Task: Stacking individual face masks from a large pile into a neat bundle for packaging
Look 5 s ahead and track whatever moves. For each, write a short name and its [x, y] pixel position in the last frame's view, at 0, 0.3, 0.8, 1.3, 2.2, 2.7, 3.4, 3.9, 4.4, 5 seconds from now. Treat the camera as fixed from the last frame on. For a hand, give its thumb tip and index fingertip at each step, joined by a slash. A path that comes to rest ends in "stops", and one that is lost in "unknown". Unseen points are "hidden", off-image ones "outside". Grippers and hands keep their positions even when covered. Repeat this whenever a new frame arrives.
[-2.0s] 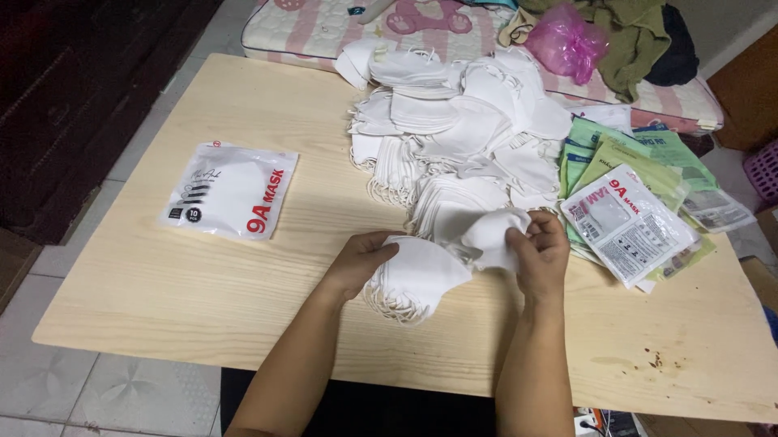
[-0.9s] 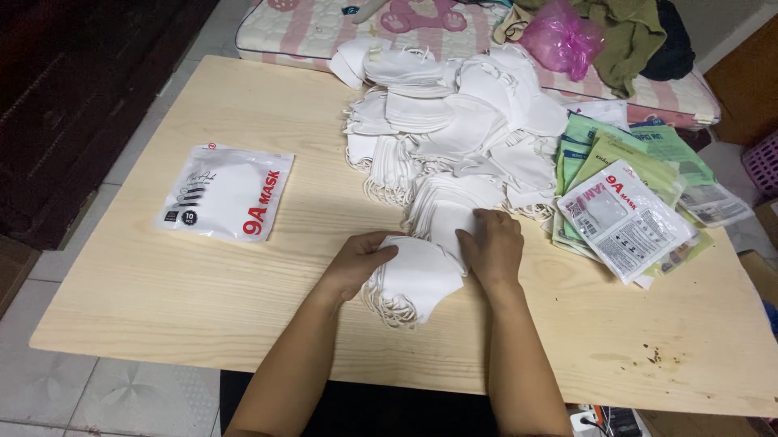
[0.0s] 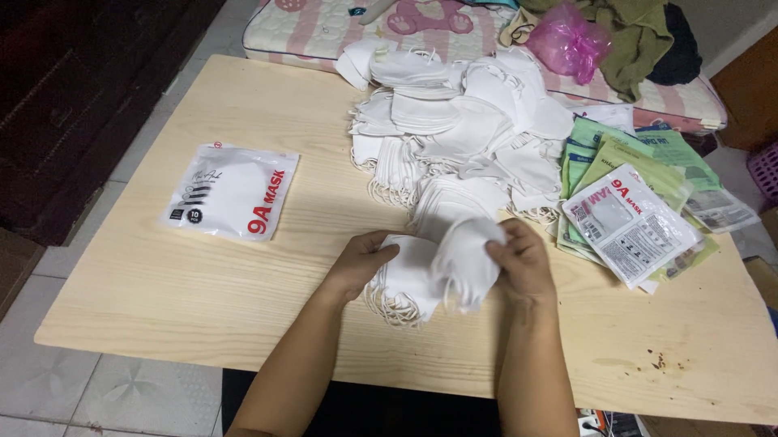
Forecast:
stack of white face masks: [405, 277] [412, 281] [412, 279] [404, 279] [418, 278] [414, 279] [409, 274] [404, 274] [410, 274] [416, 264]
white face mask: [467, 259] [429, 277] [424, 273] [454, 278] hidden hidden hidden hidden hidden hidden
white face mask: hidden hidden hidden [462, 221] [462, 221] [458, 229] [423, 260] [427, 256] [418, 266] hidden
left hand: [402, 247]/[405, 234] [403, 246]/[408, 233] [403, 242]/[409, 237] [390, 242]/[392, 218] [400, 251]/[408, 223] [399, 261]/[409, 250] [391, 224]/[405, 234] [387, 232]/[395, 236] [401, 241]/[404, 242] [393, 233]/[398, 227]
right hand: [488, 243]/[499, 232] [438, 261]/[441, 249] [431, 257]/[436, 248] [459, 256]/[462, 247] [464, 234]/[482, 213] [473, 232]/[486, 218] [445, 244]/[452, 235] [452, 236]/[457, 231] [437, 248]/[440, 242] [464, 231]/[485, 217]

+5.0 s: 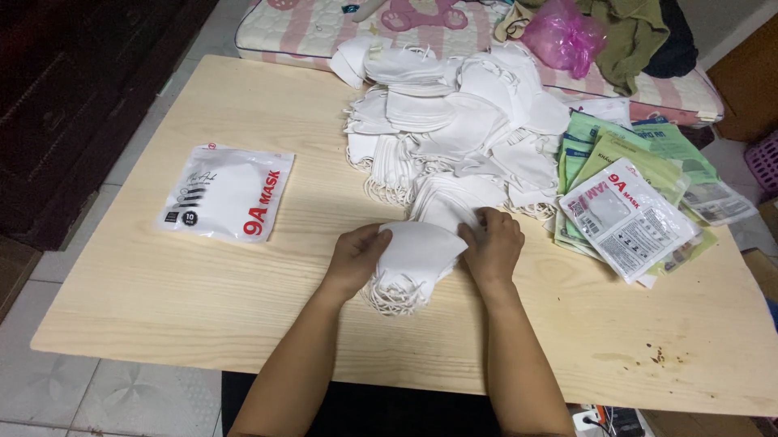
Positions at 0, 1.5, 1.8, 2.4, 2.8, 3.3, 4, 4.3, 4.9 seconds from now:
white face mask: hidden [448, 216] [450, 216] [476, 226] [423, 260] hidden hidden hidden hidden
white face mask: hidden hidden hidden hidden [454, 212] [454, 212] [477, 230] [426, 264] hidden
left hand: [389, 233]/[395, 227] [398, 241]/[406, 241] [398, 243]/[406, 240] [396, 242]/[403, 240] [396, 240]/[403, 236] [397, 245]/[403, 239] [397, 246]/[401, 239] [399, 244]/[406, 238] [389, 239]/[391, 227]
right hand: [462, 229]/[482, 214] [462, 225]/[470, 213] [461, 231]/[480, 209] [485, 223]/[495, 219] [427, 249]/[434, 245] [465, 224]/[477, 211] [491, 222]/[497, 218] [442, 246]/[446, 240] [454, 210]/[470, 185]

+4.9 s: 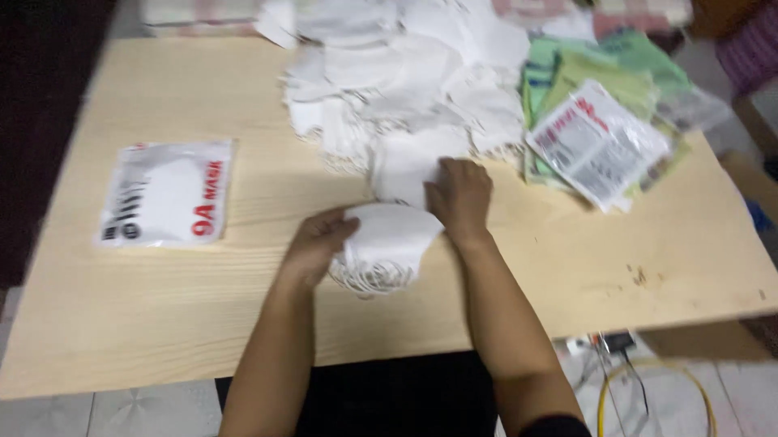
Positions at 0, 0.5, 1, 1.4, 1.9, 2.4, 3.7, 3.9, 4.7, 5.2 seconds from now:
stack of white face masks: [385, 245] [330, 248] [334, 249] [389, 269] [401, 274] [398, 272] [392, 270] [398, 267] stops
white face mask: [413, 170] [372, 171] [352, 244] hidden hidden hidden hidden hidden hidden hidden
white face mask: hidden hidden [438, 209] [438, 209] [438, 209] [472, 218] hidden hidden hidden hidden
white face mask: hidden hidden hidden hidden hidden hidden [423, 245] [407, 257] hidden hidden
white face mask: hidden hidden hidden hidden hidden hidden hidden [430, 197] [427, 205] [460, 203]
left hand: [361, 222]/[363, 210] [300, 221]/[301, 213] [309, 225]/[312, 220] [367, 244]/[367, 235] [383, 248]/[384, 240] [380, 244]/[383, 238] [376, 237]/[378, 234] [367, 238]/[374, 239] [382, 248]/[382, 233] [382, 248]/[382, 234]
right hand: [428, 187]/[442, 160] [391, 154]/[396, 148] [355, 217]/[357, 210] [435, 212]/[452, 188] [453, 216]/[464, 200] [503, 199]/[513, 195] [447, 219]/[453, 211] [430, 228]/[434, 221] [450, 213]/[461, 205] [495, 196]/[507, 192]

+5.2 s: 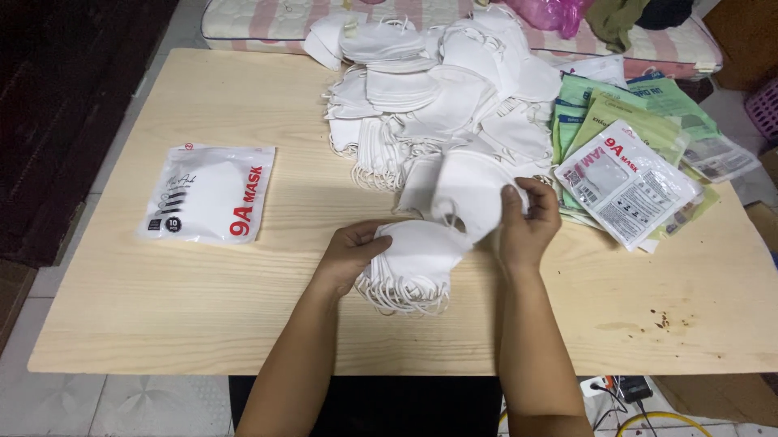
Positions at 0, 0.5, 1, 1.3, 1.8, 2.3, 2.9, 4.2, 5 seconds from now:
white face mask: [473, 194] [423, 247] [424, 243] [440, 234] [420, 247] hidden hidden hidden hidden
white face mask: hidden hidden hidden hidden [439, 188] [435, 192] [466, 186] hidden hidden
white face mask: hidden hidden hidden hidden hidden hidden hidden [472, 196] [414, 241]
left hand: [395, 240]/[394, 226] [391, 231]/[394, 223] [391, 237]/[391, 225] [390, 234]/[390, 224] [395, 237]/[390, 215] [391, 241]/[399, 227] [390, 244]/[401, 235] [368, 217]/[377, 212] [369, 216]/[387, 212]
right hand: [508, 187]/[521, 183] [452, 221]/[453, 215] [453, 220]/[455, 215] [467, 212]/[470, 206] [456, 208]/[459, 206] [457, 209]/[473, 196] [497, 186]/[506, 186] [515, 189]/[519, 186] [446, 219]/[447, 212]

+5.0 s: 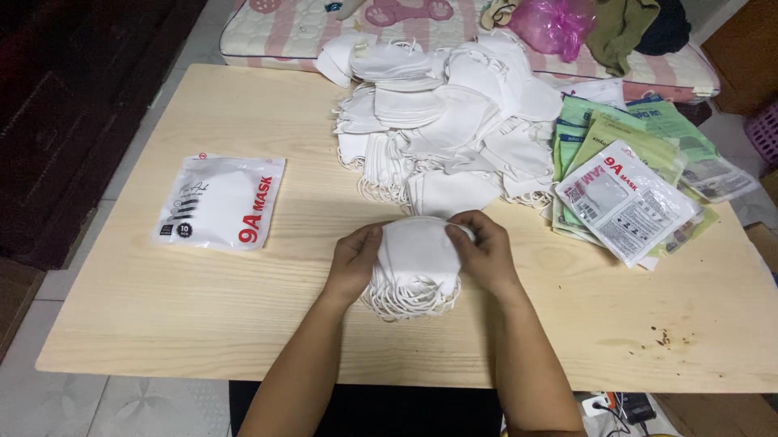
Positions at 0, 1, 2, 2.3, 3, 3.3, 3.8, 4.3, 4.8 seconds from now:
stack of white face masks: [413, 263] [397, 258] [386, 257] [396, 264] [400, 265] stops
white face mask: hidden hidden [450, 240] [406, 261] hidden hidden hidden hidden hidden
white face mask: hidden hidden hidden [472, 219] [464, 218] [474, 217] [410, 265] hidden hidden
left hand: [377, 224]/[394, 221] [322, 203]/[331, 201] [377, 232]/[386, 227] [378, 230]/[389, 224] [382, 237]/[390, 230] [379, 236]/[387, 230] [380, 235]/[389, 230] [387, 240]/[393, 231] [385, 240]/[392, 233]
right hand: [451, 229]/[451, 223] [413, 270]/[424, 227] [469, 218]/[465, 214] [414, 241]/[413, 238] [466, 222]/[476, 209] [493, 213]/[508, 215] [411, 250]/[422, 232] [464, 222]/[476, 198] [479, 215]/[491, 211]

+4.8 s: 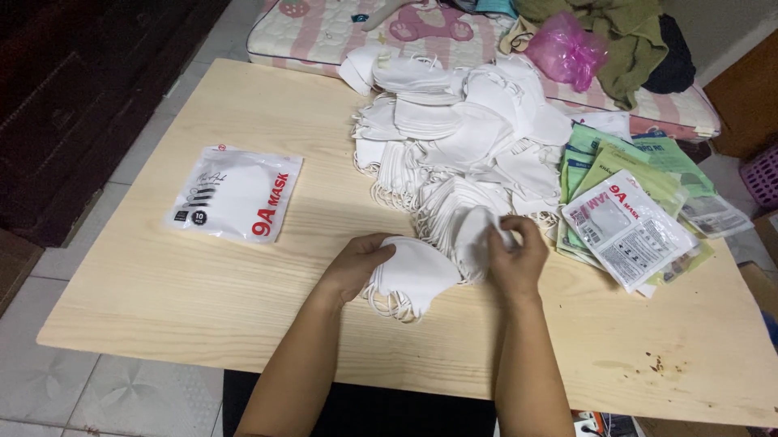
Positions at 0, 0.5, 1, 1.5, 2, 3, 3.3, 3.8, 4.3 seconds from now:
white face mask: [479, 240] [420, 274] hidden hidden hidden hidden hidden hidden hidden
white face mask: hidden [473, 234] [473, 234] [473, 234] [466, 238] [420, 276] [413, 273] [424, 270] [424, 271]
right hand: [492, 229]/[504, 226] [419, 261]/[429, 238] [471, 233]/[480, 217] [475, 237]/[489, 221] [471, 239]/[484, 229] [423, 257]/[428, 240] [420, 255]/[421, 241] [446, 250]/[450, 242] [444, 240]/[446, 232]

